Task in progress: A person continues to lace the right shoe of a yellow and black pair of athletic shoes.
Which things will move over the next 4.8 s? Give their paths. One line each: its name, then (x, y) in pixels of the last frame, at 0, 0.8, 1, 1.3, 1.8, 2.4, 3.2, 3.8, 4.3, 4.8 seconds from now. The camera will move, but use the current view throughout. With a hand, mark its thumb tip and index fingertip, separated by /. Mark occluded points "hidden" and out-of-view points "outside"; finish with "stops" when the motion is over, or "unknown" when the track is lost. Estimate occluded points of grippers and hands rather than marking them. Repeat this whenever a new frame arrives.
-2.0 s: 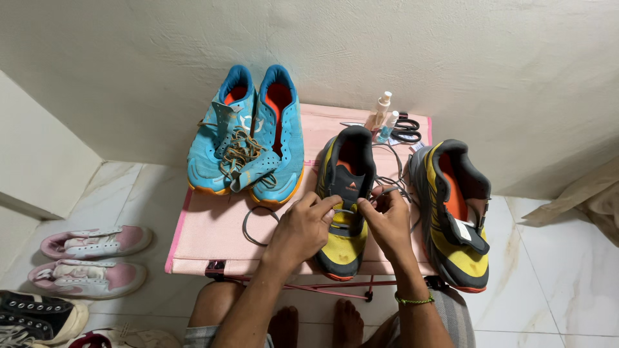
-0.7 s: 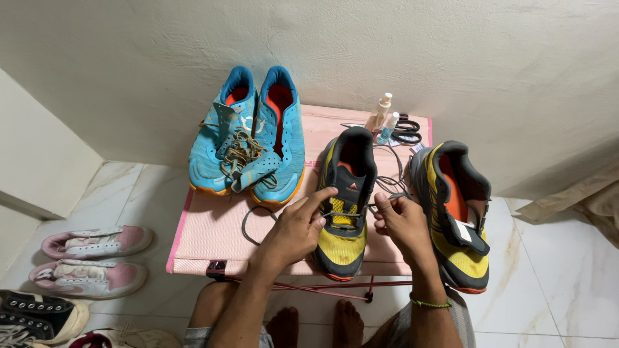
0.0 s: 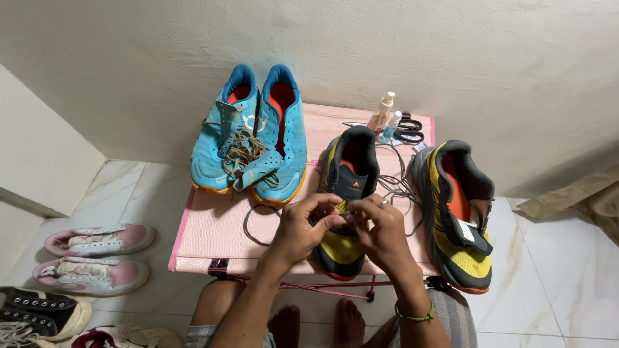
gray shoelace: (344, 212) (341, 211) (346, 204) (343, 211) (347, 212) (347, 199) (342, 205) (380, 197) (368, 201) (370, 200)
left hand: (344, 218)/(340, 201) (344, 211)/(340, 211) (326, 203)/(322, 203) (345, 210)/(342, 208) (342, 208)/(337, 206) (323, 199)/(322, 196) (340, 205)/(343, 194) (329, 199)/(333, 193) (344, 213)/(350, 211) (358, 203)/(354, 201)
right hand: (351, 215)/(348, 208) (341, 219)/(340, 203) (373, 205)/(372, 202) (344, 217)/(344, 212) (355, 212)/(354, 209) (374, 200)/(374, 200) (346, 211)/(344, 201) (418, 190)/(415, 183) (367, 200)/(378, 180) (370, 207)/(384, 183)

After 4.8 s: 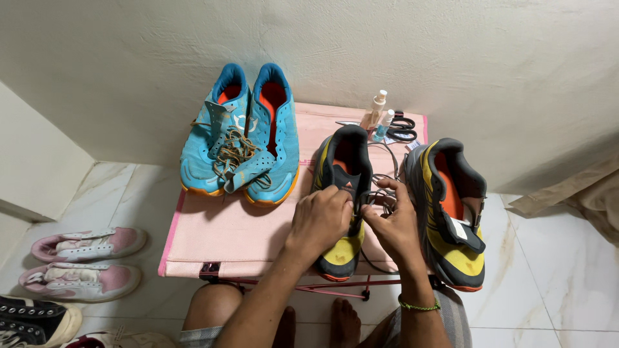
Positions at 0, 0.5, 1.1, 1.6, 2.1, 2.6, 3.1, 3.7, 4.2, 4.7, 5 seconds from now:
gray shoelace: (366, 200) (358, 191) (350, 196) (335, 201) (336, 200) (334, 200) (334, 200) (332, 201) stops
left hand: (353, 204)/(349, 201) (346, 198)/(344, 203) (334, 204)/(327, 186) (327, 197)/(319, 202) (328, 196)/(320, 199) (330, 198)/(322, 208) (328, 196)/(322, 200) (323, 196)/(320, 200) stops
right hand: (365, 207)/(379, 183) (365, 208)/(377, 181) (361, 202)/(358, 196) (343, 205)/(341, 201) (339, 211)/(334, 209) (332, 215)/(334, 213) (332, 215)/(333, 212) (327, 217)/(331, 210) stops

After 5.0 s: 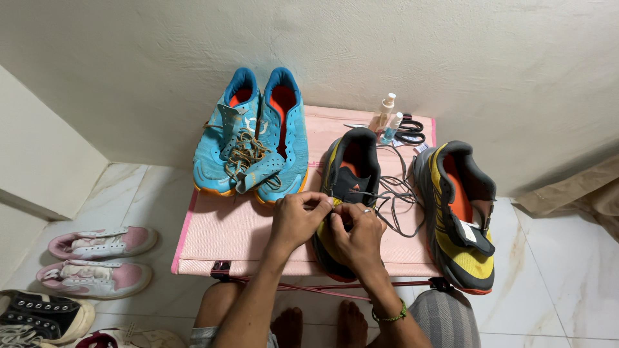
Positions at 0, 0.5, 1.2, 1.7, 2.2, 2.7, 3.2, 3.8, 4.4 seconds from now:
left hand: (330, 200)/(330, 198) (332, 205)/(331, 204) (328, 203)/(334, 202) (318, 199)/(338, 200) (332, 202)/(340, 204) (325, 200)/(330, 205) (332, 207)/(335, 206) stops
right hand: (332, 215)/(336, 213) (335, 214)/(337, 210) (331, 211)/(337, 211) (333, 211)/(337, 209) (333, 211)/(338, 210) (337, 209)/(334, 207) (334, 212)/(333, 208) (336, 214)/(338, 200) (334, 214)/(333, 209)

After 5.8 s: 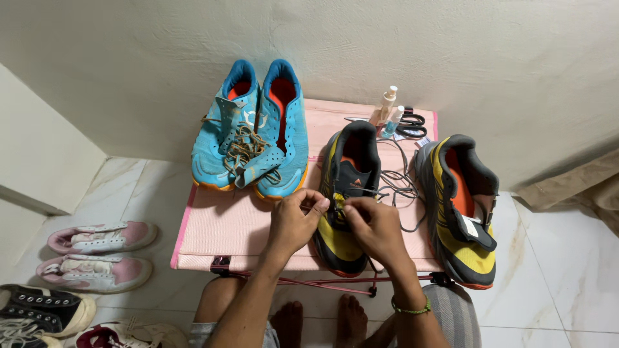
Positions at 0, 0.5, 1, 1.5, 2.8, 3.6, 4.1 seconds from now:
yellow and black athletic shoe: (348, 196) (350, 193) (372, 188) (310, 205) (318, 222) stops
gray shoelace: (339, 203) (339, 199) (393, 175) (353, 196) (353, 212) stops
left hand: (328, 200)/(325, 201) (334, 214)/(334, 189) (343, 213)/(331, 177) (349, 223)/(351, 189) (346, 225)/(346, 219) stops
right hand: (345, 210)/(343, 205) (343, 205)/(339, 201) (392, 189)/(390, 186) (357, 208)/(350, 207) (357, 227)/(357, 226) stops

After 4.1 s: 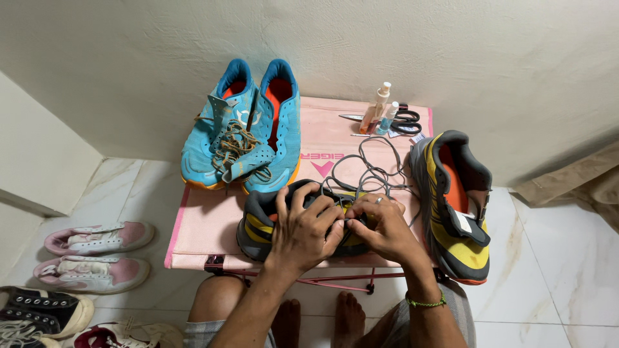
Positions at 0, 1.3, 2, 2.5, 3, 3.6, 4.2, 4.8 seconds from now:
yellow and black athletic shoe: (313, 218) (313, 219) (312, 219) (313, 219) (338, 194) stops
gray shoelace: (346, 212) (349, 214) (351, 199) (352, 215) (370, 210) (342, 199) (341, 196) (335, 205)
left hand: (341, 221)/(338, 219) (344, 217)/(343, 218) (352, 223)/(349, 199) (353, 215)/(351, 200) (346, 216)/(343, 210) (331, 208)/(331, 177) (336, 203)/(333, 195) (319, 194)/(318, 195)
right hand: (348, 223)/(350, 220) (347, 223)/(349, 223) (353, 203)/(352, 199) (353, 237)/(346, 220) (380, 214)/(382, 213) (342, 204)/(348, 197) (338, 218)/(332, 202) (347, 220)/(350, 211)

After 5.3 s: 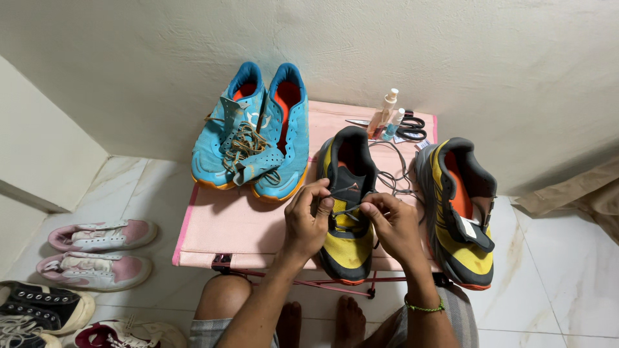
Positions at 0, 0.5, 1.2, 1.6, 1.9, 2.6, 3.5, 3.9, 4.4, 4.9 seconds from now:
gray shoelace: (345, 211) (339, 213) (328, 199) (327, 198) (333, 203) (335, 211) stops
left hand: (330, 193)/(328, 196) (322, 191)/(321, 190) (329, 194)/(325, 193) (324, 189)/(320, 190) (337, 195)/(325, 204) (329, 199)/(325, 205) (331, 197)/(326, 203) (334, 194)/(323, 203) (308, 184)/(310, 195) (304, 186)/(309, 197)
right hand: (362, 204)/(363, 203) (347, 227)/(350, 210) (336, 221)/(339, 213) (332, 220)/(338, 217) (333, 217)/(336, 215) (344, 225)/(342, 221) (349, 228)/(345, 230) (346, 232)/(345, 229) (362, 230)/(357, 224) (361, 223)/(358, 231)

